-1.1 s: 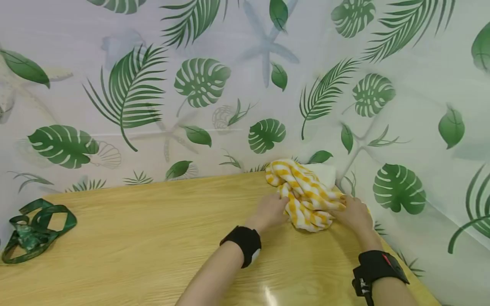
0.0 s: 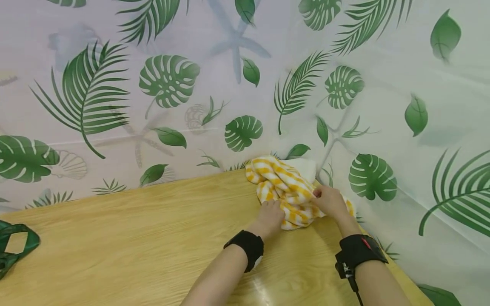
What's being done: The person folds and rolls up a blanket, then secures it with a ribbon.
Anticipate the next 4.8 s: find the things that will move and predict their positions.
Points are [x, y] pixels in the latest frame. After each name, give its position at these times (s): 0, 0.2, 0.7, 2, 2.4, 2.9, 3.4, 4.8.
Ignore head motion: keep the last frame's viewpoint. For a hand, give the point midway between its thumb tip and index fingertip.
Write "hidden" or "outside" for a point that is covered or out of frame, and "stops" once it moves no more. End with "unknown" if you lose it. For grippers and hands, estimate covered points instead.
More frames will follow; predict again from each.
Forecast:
yellow and white checkered fleece blanket: [289, 190] [290, 193] [265, 202] [234, 224] [209, 211] [202, 241] [193, 243] [186, 276]
left hand: [283, 215] [277, 212] [211, 184] [179, 234] [132, 217] [142, 234] [211, 298] [114, 276]
right hand: [315, 194] [322, 194] [294, 188] [269, 242] [266, 219] unknown

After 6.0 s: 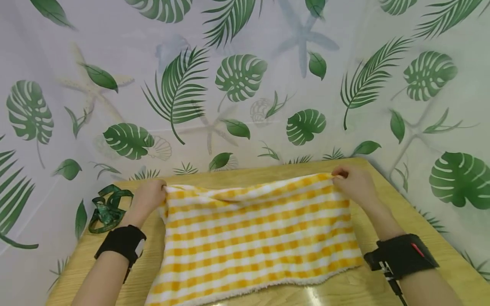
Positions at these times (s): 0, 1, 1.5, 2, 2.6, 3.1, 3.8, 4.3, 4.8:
yellow and white checkered fleece blanket: [254, 234] [246, 242] [244, 241] [247, 236] [247, 229] [247, 230] [246, 227] [247, 236] [246, 241]
left hand: [179, 189] [174, 200] [180, 212] [173, 195] [183, 189] [199, 257] [194, 270] [166, 285] [174, 275]

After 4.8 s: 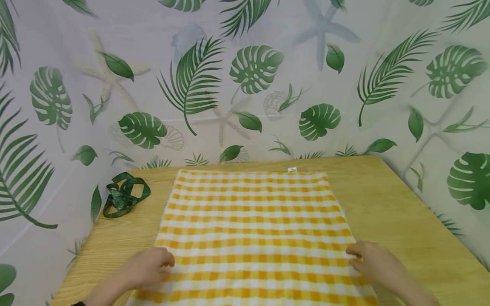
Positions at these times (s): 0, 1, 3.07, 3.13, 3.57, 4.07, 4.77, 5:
yellow and white checkered fleece blanket: [255, 234] [256, 233] hidden [261, 237] [262, 213] [259, 201] stops
left hand: [185, 263] [187, 225] unknown
right hand: [344, 254] [339, 215] unknown

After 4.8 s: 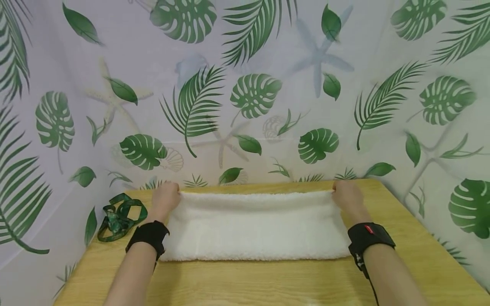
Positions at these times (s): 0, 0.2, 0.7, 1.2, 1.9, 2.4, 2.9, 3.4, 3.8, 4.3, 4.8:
yellow and white checkered fleece blanket: [257, 226] [257, 226] [256, 226] [256, 225] [257, 226] [258, 234] [258, 240] [259, 241] [264, 249] [261, 249] [251, 248]
left hand: [190, 191] [192, 188] [197, 211] [187, 248] [181, 243] [178, 236] [199, 236] [208, 235] [217, 217] [228, 221] [234, 242]
right hand: [334, 188] [334, 187] [335, 219] [342, 243] [346, 245] [352, 267] [327, 229] [319, 229] [330, 269] [306, 235] [281, 229]

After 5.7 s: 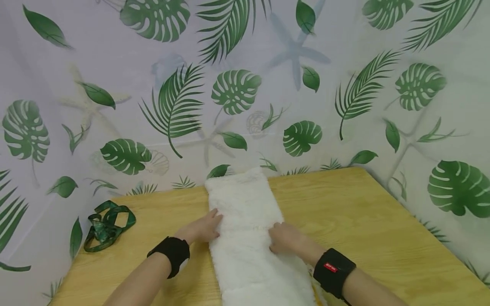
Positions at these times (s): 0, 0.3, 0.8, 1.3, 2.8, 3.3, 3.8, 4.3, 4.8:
yellow and white checkered fleece blanket: [249, 238] [253, 239] [250, 246] [244, 247] [244, 249] [243, 249] [241, 240] [241, 258] [248, 240]
left hand: [232, 218] [238, 231] [241, 254] [232, 258] outside unknown
right hand: [279, 235] [278, 227] [277, 243] [269, 248] outside [294, 298] [292, 269] outside [288, 197]

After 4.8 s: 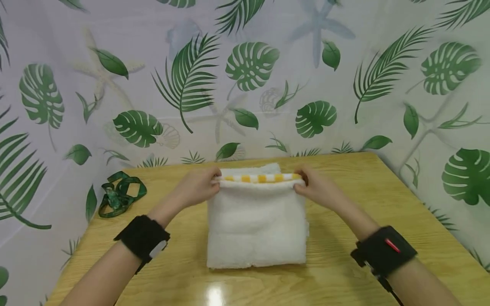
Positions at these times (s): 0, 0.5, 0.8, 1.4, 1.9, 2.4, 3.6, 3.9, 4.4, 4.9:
yellow and white checkered fleece blanket: [257, 218] [254, 207] [252, 208] [253, 208] [252, 210] [252, 209] [252, 211] [252, 209] [251, 215] [251, 216]
left hand: [230, 180] [230, 164] [229, 167] [228, 165] [241, 204] [239, 212] [227, 237] [227, 230] [225, 218] [232, 232]
right hand: [298, 180] [286, 160] [284, 163] [283, 163] [277, 204] [278, 207] [292, 231] [294, 229] [290, 219] [286, 229]

